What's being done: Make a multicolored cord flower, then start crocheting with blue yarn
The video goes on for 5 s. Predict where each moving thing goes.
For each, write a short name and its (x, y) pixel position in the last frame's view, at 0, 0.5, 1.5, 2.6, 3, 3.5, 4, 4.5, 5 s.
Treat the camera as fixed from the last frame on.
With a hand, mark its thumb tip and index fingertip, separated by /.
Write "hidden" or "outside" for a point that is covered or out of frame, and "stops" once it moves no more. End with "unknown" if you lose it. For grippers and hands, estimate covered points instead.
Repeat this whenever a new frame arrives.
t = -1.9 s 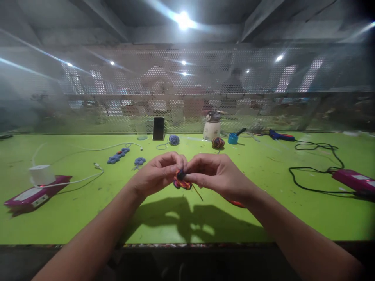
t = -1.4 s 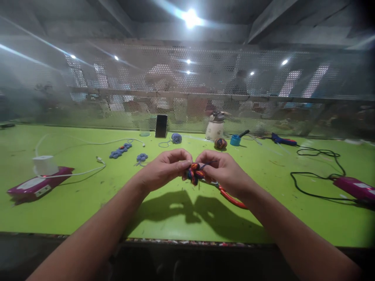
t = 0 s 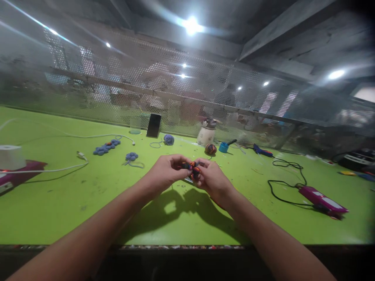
multicolored cord flower: (193, 170) (192, 169) (186, 174) (180, 181) (174, 189) (172, 190) (170, 190) (172, 190) (175, 192)
left hand: (194, 174)/(193, 167) (191, 179)/(192, 166) (184, 179)/(188, 171) (183, 181)/(183, 175) (177, 186)/(175, 186) (179, 183)/(174, 186) (178, 179)/(173, 182) (177, 181)/(174, 186) (178, 189)/(179, 192)
right hand: (188, 167)/(194, 169) (189, 167)/(193, 167) (183, 177)/(183, 177) (187, 177)/(185, 179) (177, 182)/(176, 182) (183, 183)/(178, 183) (185, 182)/(184, 185) (181, 181)/(182, 184) (180, 179)/(178, 181)

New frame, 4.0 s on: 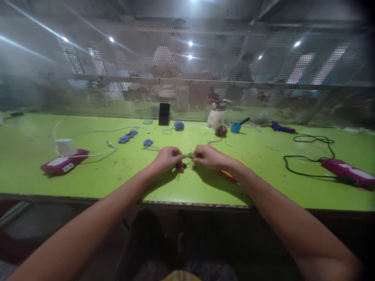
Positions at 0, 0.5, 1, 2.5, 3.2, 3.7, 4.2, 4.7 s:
multicolored cord flower: (182, 166) (184, 166) (186, 167) (185, 164) (185, 163) (187, 162) stops
left hand: (188, 157)/(184, 160) (187, 158)/(185, 163) (188, 164)/(190, 168) (186, 160)/(185, 158) (182, 159)/(187, 161) (185, 156)/(190, 158) stops
right hand: (194, 160)/(194, 162) (191, 159)/(192, 162) (190, 157)/(189, 159) (188, 163)/(190, 165) (188, 162)/(186, 166) (188, 160)/(189, 161) (202, 155)/(192, 149) (191, 159)/(191, 161)

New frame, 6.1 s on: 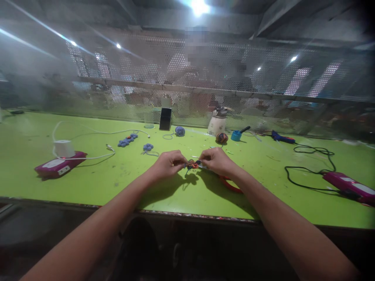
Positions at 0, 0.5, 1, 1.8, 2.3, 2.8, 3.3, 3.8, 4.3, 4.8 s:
multicolored cord flower: (193, 165) (194, 165) (188, 169) (185, 174) (187, 175) (185, 175) (184, 172) (186, 175) stops
left hand: (186, 164)/(188, 165) (187, 167)/(190, 169) (182, 165)/(185, 168) (185, 163)/(186, 167) (188, 162)/(189, 165) (179, 165)/(183, 167) (181, 160)/(182, 163) (180, 166)/(179, 171) (175, 156)/(178, 153) (191, 170)/(190, 166)
right hand: (204, 162)/(200, 164) (199, 161)/(199, 163) (197, 168)/(196, 169) (184, 172)/(185, 173) (186, 169)/(189, 170) (186, 169)/(189, 172) (186, 168)/(189, 171) (187, 170)/(188, 173) (186, 169)/(188, 173) (185, 165)/(189, 168)

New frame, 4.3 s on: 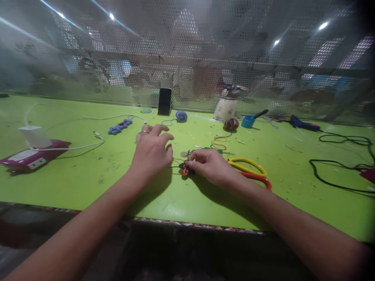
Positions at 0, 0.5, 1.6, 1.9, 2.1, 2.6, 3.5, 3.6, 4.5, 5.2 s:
multicolored cord flower: (186, 169) (188, 169) (185, 161) (185, 160) (185, 159) (185, 158) (189, 168) (188, 169) (184, 171) (184, 173)
left hand: (172, 147)/(177, 143) (193, 166)/(191, 159) (188, 155)/(186, 154) (186, 154)/(185, 154) (184, 156)/(184, 153) (182, 156)/(182, 152) (193, 160)/(189, 160) (193, 161)/(189, 162) (193, 163)/(188, 166) (194, 164)/(192, 172)
right hand: (186, 164)/(188, 168) (185, 158)/(191, 162) (199, 168)/(198, 172) (201, 167)/(202, 171) (204, 167)/(203, 172) (206, 167)/(205, 172) (194, 155)/(195, 159) (194, 156)/(194, 159) (197, 161)/(197, 164) (193, 161)/(193, 164)

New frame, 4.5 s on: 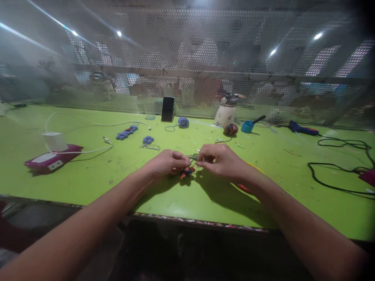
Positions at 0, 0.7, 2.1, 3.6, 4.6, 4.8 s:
left hand: (194, 165)/(190, 167) (195, 165)/(193, 173) (191, 164)/(192, 169) (188, 163)/(189, 168) (181, 167)/(184, 172) (186, 160)/(186, 165)
right hand: (198, 163)/(198, 166) (194, 164)/(195, 166) (195, 167)/(189, 169) (193, 165)/(191, 169) (214, 168)/(211, 173) (210, 169)/(208, 173)

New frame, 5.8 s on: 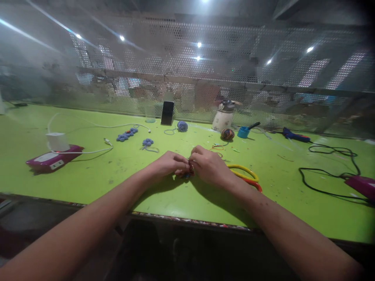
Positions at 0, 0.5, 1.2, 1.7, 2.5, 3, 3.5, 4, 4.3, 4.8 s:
multicolored cord flower: (186, 173) (187, 172) (187, 172) (188, 170) (189, 171) (190, 172) (189, 172) (188, 167) (187, 165) (188, 162)
left hand: (191, 169)/(189, 173) (193, 165)/(191, 168) (188, 169)/(187, 167) (185, 163)/(189, 166) (184, 166)/(189, 165) (182, 170)/(186, 172) (180, 171)/(182, 172) (185, 174)/(188, 168) (185, 167)/(185, 167) (186, 157)/(187, 160)
right hand: (192, 162)/(191, 165) (191, 168)/(186, 169) (193, 168)/(189, 171) (193, 168)/(187, 169) (192, 165)/(189, 167) (203, 169)/(199, 171) (205, 171)/(202, 174) (192, 172)/(190, 171) (191, 166)/(190, 167) (192, 160)/(193, 160)

